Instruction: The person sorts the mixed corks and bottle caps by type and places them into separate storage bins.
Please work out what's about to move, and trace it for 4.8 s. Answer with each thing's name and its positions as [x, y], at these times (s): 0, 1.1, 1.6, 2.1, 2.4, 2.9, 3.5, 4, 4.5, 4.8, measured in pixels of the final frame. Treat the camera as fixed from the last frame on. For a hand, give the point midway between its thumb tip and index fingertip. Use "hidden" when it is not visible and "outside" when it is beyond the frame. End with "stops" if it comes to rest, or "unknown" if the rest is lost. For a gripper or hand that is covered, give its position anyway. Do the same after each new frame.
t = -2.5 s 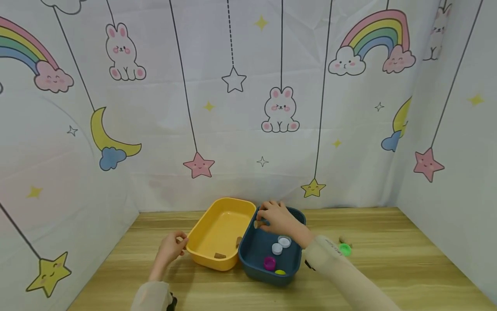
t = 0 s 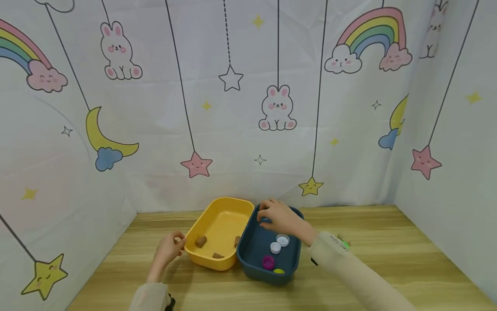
light tan cork: [339, 238] [339, 238] [339, 238] [339, 238] [338, 235] [337, 235] [336, 233] [324, 222] [298, 214] [279, 215]
right hand: [256, 223] [312, 218] [329, 225] [334, 230] [332, 233] [332, 233] [330, 230] [318, 221] [294, 214] [276, 215]

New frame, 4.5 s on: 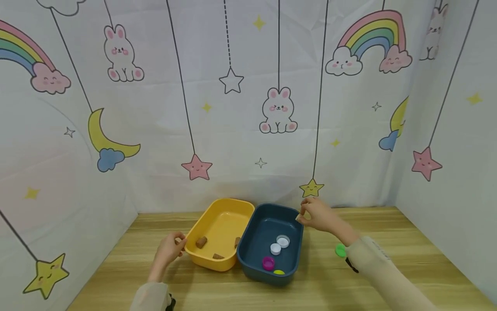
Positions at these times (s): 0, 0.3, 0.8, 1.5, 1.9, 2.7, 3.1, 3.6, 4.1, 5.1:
light tan cork: [300, 218] [281, 219] [260, 222] [241, 223] [230, 227] [223, 229] [217, 248] stops
right hand: [295, 218] [277, 218] [256, 221] [237, 222] [227, 225] [221, 227] [225, 226] [235, 224] [270, 227] [315, 236]

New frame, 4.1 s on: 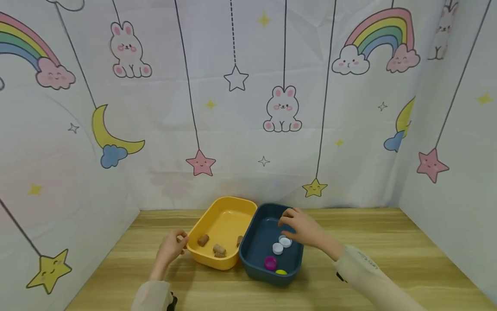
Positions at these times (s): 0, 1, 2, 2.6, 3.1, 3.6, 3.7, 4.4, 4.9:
green bottle cap: [345, 252] [345, 252] [345, 250] [347, 251] [345, 248] [333, 233] [329, 230] [298, 222] [283, 224]
right hand: [275, 229] [320, 238] [336, 250] [339, 251] [337, 247] [325, 232] [321, 230] [293, 222] [279, 223]

